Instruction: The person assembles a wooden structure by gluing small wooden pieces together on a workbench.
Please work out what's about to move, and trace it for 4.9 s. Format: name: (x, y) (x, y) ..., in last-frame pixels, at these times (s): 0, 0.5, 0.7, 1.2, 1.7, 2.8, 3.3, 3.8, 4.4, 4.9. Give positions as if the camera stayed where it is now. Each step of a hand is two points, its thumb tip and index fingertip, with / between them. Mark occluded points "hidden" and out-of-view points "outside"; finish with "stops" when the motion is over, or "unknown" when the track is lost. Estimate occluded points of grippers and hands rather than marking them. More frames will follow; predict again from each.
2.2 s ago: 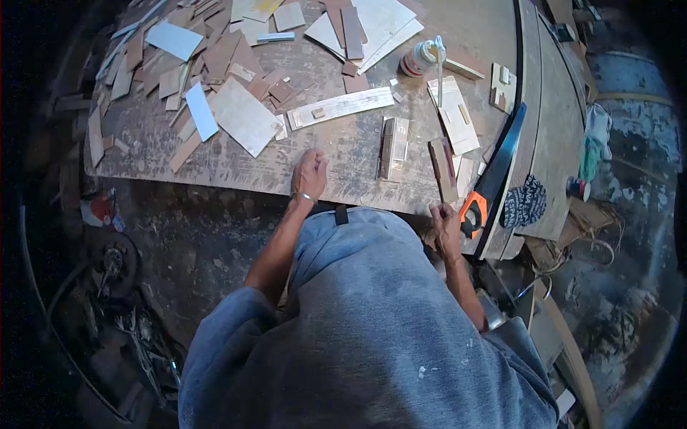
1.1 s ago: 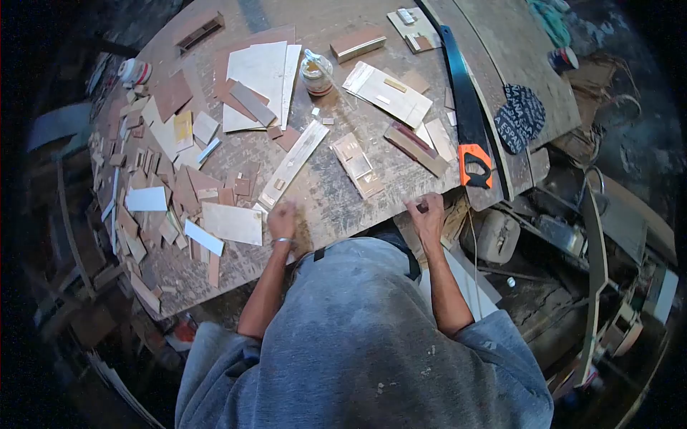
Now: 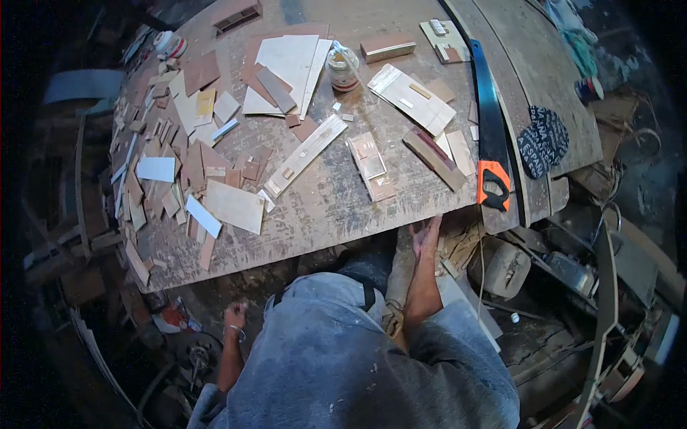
left hand: (246, 303)/(242, 307) (250, 313)/(247, 314) (250, 313)/(247, 314) (286, 257)/(289, 260) (358, 169)/(347, 172) (361, 168)/(350, 169) (361, 167)/(348, 169) (362, 167)/(346, 168) (276, 231)/(291, 231) (197, 248)/(206, 222)
right hand: (431, 214)/(434, 209) (413, 221)/(426, 220) (431, 232)/(426, 224) (420, 223)/(428, 209) (393, 170)/(392, 156) (381, 172)/(371, 153) (380, 172)/(370, 151) (380, 174)/(367, 148) (413, 188)/(423, 190) (238, 297)/(234, 264)

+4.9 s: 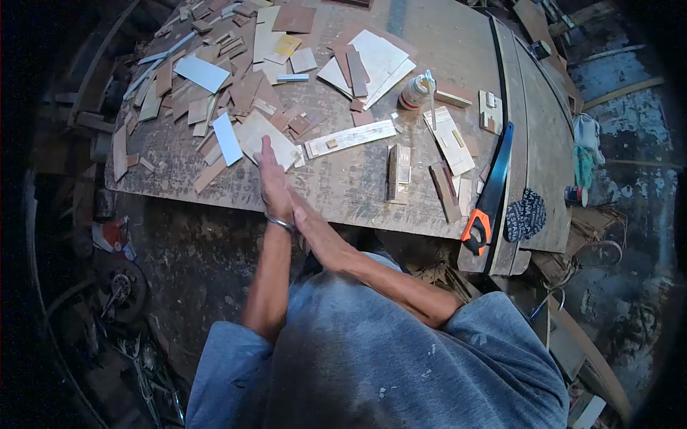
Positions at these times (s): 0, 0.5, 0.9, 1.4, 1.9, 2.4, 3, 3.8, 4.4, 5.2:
light blue rectangular strip: (228, 139) (228, 139) (228, 139) (228, 139) (228, 139) (228, 139) (228, 139) (222, 125) (259, 118) (255, 127)
pinkish rectangular plywood piece: (465, 196) (465, 196) (465, 196) (465, 196) (465, 196) (465, 196) (465, 196) (465, 196) (465, 196) (500, 174)
left hand: (257, 153)/(265, 138) (212, 171)/(245, 153) (230, 165)/(284, 141) (366, 181)/(368, 187) (317, 165)/(313, 162) (322, 157)/(318, 152) (284, 171)/(275, 139) (225, 142)/(212, 127) (266, 132)/(247, 106) (412, 153)/(408, 133)
right hand: (296, 212)/(287, 186) (238, 239)/(243, 202) (259, 197)/(274, 149) (483, 128)/(476, 134) (445, 146)/(447, 143) (453, 146)/(449, 142) (403, 159)/(407, 169) (311, 169)/(319, 182) (447, 232)/(449, 235) (503, 184)/(511, 178)

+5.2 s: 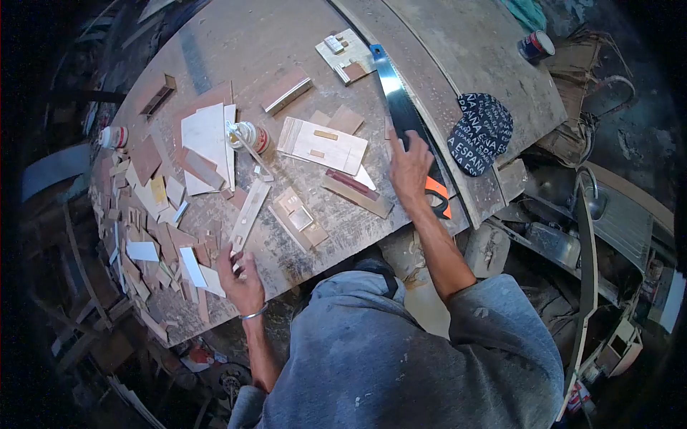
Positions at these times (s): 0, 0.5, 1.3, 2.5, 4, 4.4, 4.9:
small pale wood piece: (365, 178) (372, 173) (309, 320) (243, 313) (339, 254) stops
pinkish rectangular plywood piece: (391, 133) (396, 164) stops
left hand: (247, 257)/(230, 245) (248, 269)/(232, 258) (310, 306)/(308, 303) (244, 301)/(250, 293) (290, 195)/(284, 192) (279, 195)/(267, 196) (274, 207)/(273, 205)
right hand: (396, 151)/(399, 135) (370, 183)/(378, 178) (313, 313)/(316, 309) (262, 304)/(265, 294) (323, 240)/(333, 235) (320, 243)/(327, 245) (309, 245)/(313, 247)

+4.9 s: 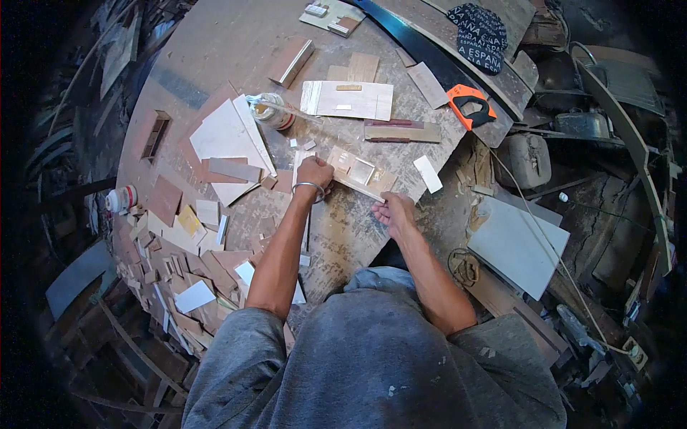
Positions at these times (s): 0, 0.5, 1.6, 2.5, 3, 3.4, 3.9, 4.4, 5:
wooden panel assembly with window frame: (359, 175) (347, 183) (336, 286) (342, 250) (333, 327) (329, 340) (335, 346) (332, 364) (341, 360)
small pale wood piece: (427, 174) (427, 174) (427, 174) (448, 136) (338, 278) (331, 306) (299, 335) (296, 356) (304, 361)
left hand: (329, 167)/(325, 168) (292, 186)/(286, 169) (309, 320)/(323, 281) (323, 276)/(325, 242) (304, 328)/(329, 296) (301, 334)/(333, 312) (291, 339)/(334, 301) (291, 357)/(336, 319) (301, 355)/(330, 330)
right hand: (382, 192)/(385, 195) (395, 205)/(407, 177) (364, 240)/(352, 211) (449, 149)/(452, 126) (321, 309)/(318, 288) (310, 324)/(308, 316) (279, 345)/(293, 337) (278, 360)/(298, 351) (311, 373)/(289, 366)

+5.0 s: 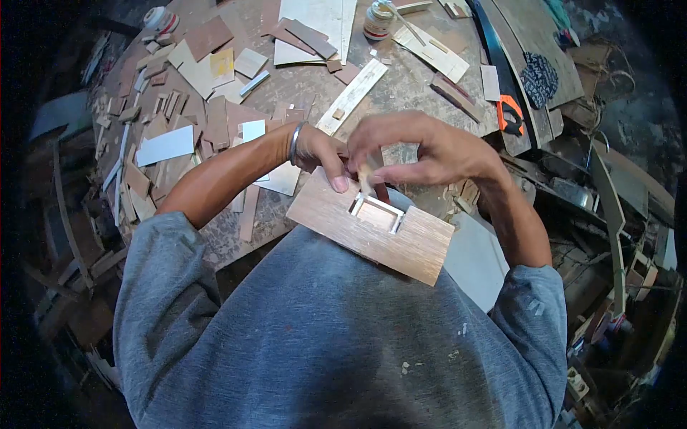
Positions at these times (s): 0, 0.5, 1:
small pale wood piece: (365, 178) (399, 149) (364, 177)
left hand: (334, 192)/(363, 193) (332, 196)/(378, 209) (331, 183)/(367, 188)
right hand: (378, 189)/(354, 167) (396, 136)/(384, 128) (378, 190)/(346, 176)

